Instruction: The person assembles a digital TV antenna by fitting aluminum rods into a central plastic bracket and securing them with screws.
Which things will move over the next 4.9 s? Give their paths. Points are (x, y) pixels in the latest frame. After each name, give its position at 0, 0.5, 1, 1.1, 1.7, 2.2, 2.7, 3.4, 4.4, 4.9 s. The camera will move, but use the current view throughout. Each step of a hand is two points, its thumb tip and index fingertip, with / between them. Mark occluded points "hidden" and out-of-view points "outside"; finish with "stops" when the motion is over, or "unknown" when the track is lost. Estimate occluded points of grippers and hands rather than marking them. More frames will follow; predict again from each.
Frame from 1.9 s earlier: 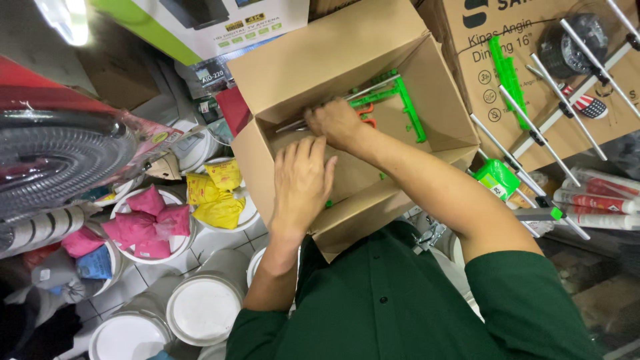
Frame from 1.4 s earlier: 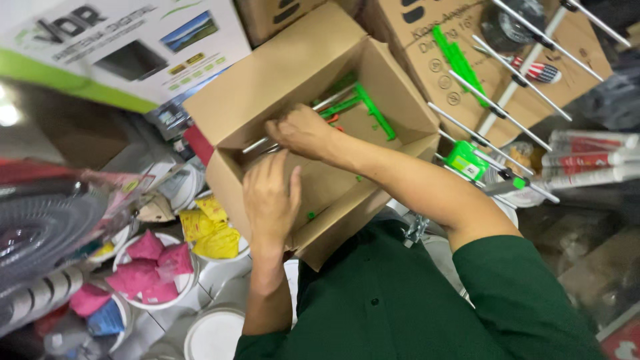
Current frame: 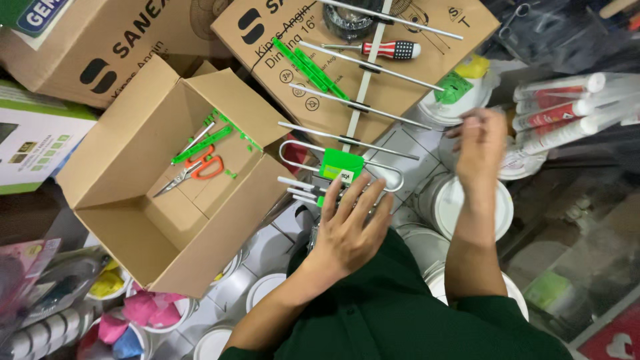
aluminum TV antenna with green box: (366, 80) (366, 80) (366, 80) (366, 80) (366, 80) (366, 80) (365, 84) (366, 93) (366, 99) (369, 101)
aluminum rod: (470, 125) (425, 122) (429, 118) (428, 116) (486, 80) outside outside outside (471, 5) (469, 14)
left hand: (388, 215)/(392, 193) (393, 199)/(396, 181) (448, 193)/(450, 180) (455, 190)/(455, 175) (421, 143)/(399, 111) (451, 42)/(432, 14) outside outside (414, 2)/outside outside
right hand: (472, 120)/(469, 117) (415, 128)/(416, 120) (419, 123)/(419, 119) (418, 123)/(418, 120) (470, 83)/(476, 76) outside outside outside/(460, 4) (468, 8)/(459, 6) (468, 17)/(457, 15)

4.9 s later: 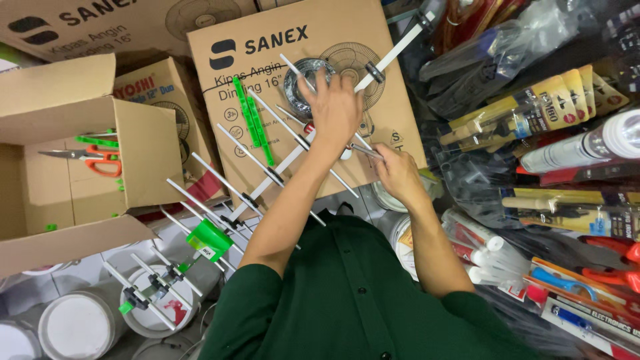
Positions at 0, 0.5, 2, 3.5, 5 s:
aluminum rod: (378, 155) (409, 121) (422, 121) (404, 121) (383, 102)
right hand: (375, 157)/(369, 149) (399, 118)/(401, 113) (379, 87)/(378, 76) (390, 103)/(389, 106) (394, 113)/(395, 119)

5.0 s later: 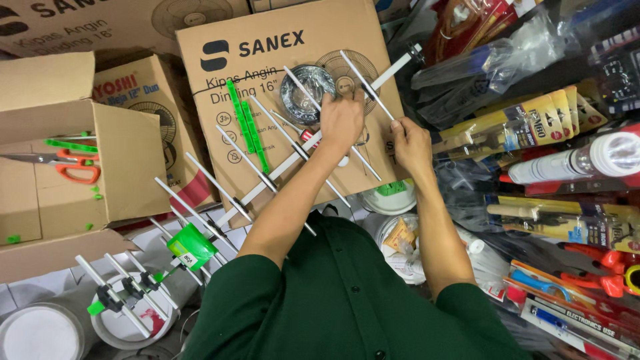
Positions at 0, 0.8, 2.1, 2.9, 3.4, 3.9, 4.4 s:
aluminum rod: (385, 110) (377, 105) (374, 97) (370, 97) stops
right hand: (395, 122)/(395, 127) (387, 115)/(385, 122) (417, 116)/(409, 120) (396, 129)/(397, 128) (397, 122)/(395, 129) (392, 125)/(396, 123) (396, 119)/(400, 116)

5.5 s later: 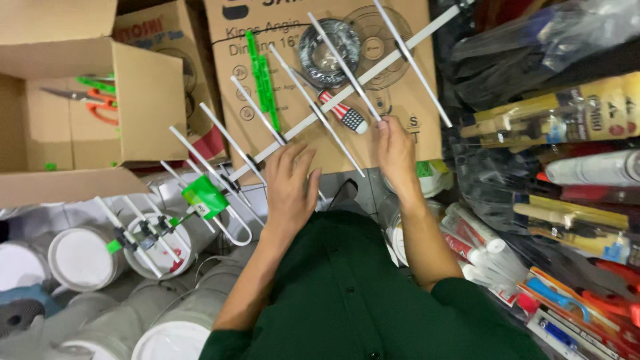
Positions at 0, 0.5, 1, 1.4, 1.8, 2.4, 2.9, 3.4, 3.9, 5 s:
aluminum TV antenna with green box: (280, 141) (271, 149) (267, 153) (254, 156) (248, 163) (238, 160) (236, 156) (195, 176) (213, 143) (203, 130)
aluminum rod: (405, 52) (385, 57) (364, 71) (341, 74) (347, 102) (330, 107) (318, 111) hidden hidden hidden
left hand: (318, 172)/(313, 149) (282, 213)/(271, 183) (281, 184)/(267, 148) (257, 230)/(241, 192) (257, 223)/(238, 188) (160, 282)/(164, 275) (177, 241)/(178, 216) (131, 270)/(145, 235) (146, 270)/(157, 230) (149, 215)/(165, 189)
right hand: (382, 122)/(381, 119) (383, 121)/(386, 118) (282, 166)/(279, 152) (276, 174)/(266, 147) (237, 182)/(227, 168) (220, 180)/(207, 158) (220, 177)/(209, 159) (228, 170)/(217, 152) (253, 132)/(243, 114) (235, 155)/(233, 131)

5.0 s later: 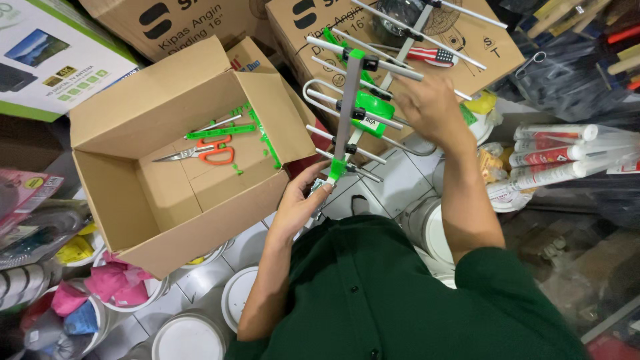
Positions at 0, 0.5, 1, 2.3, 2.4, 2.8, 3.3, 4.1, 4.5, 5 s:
aluminum TV antenna with green box: (395, 66) (392, 72) (390, 74) (396, 86) (396, 91) (398, 85) (392, 71) stops
aluminum rod: (216, 125) (216, 125) (216, 125) (216, 125) (216, 125) (216, 125) (216, 125) (224, 127) (180, 129) (320, 227)
left hand: (331, 188)/(331, 164) (313, 184)/(314, 159) (316, 180)/(315, 162) (320, 208)/(308, 181) (319, 212)/(307, 184) (286, 238)/(273, 213) (140, 224)/(116, 202) (143, 221)/(125, 195) (162, 216)/(145, 192) (291, 257)/(296, 239)
right hand: (399, 99)/(397, 75) (391, 131)/(391, 106) (383, 123)/(390, 115) (376, 193)/(377, 189) (351, 204)/(353, 201) (290, 218)/(286, 215) (201, 179)/(178, 160) (226, 127)/(233, 129) (198, 143)/(204, 143) (327, 239)/(318, 217)

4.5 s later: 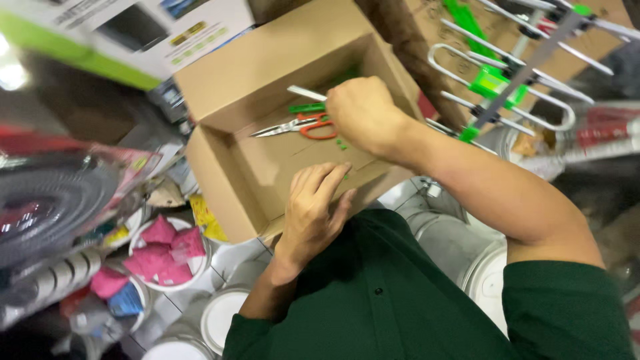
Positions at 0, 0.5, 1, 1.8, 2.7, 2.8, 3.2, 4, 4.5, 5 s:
aluminum TV antenna with green box: (522, 42) (522, 42) (522, 42) (522, 42) (529, 31) (530, 35) (542, 59) (595, 42) (606, 38) (619, 33)
aluminum rod: (325, 99) (556, 205) outside outside outside outside outside outside outside outside
left hand: (352, 191)/(348, 165) (516, 236)/(543, 217) outside outside (588, 16)/(552, 0) (588, 16)/(550, 1) (565, 50)/(534, 56) outside outside outside
right hand: (346, 115)/(350, 115) (563, 218)/(564, 194) outside outside outside outside outside outside outside outside

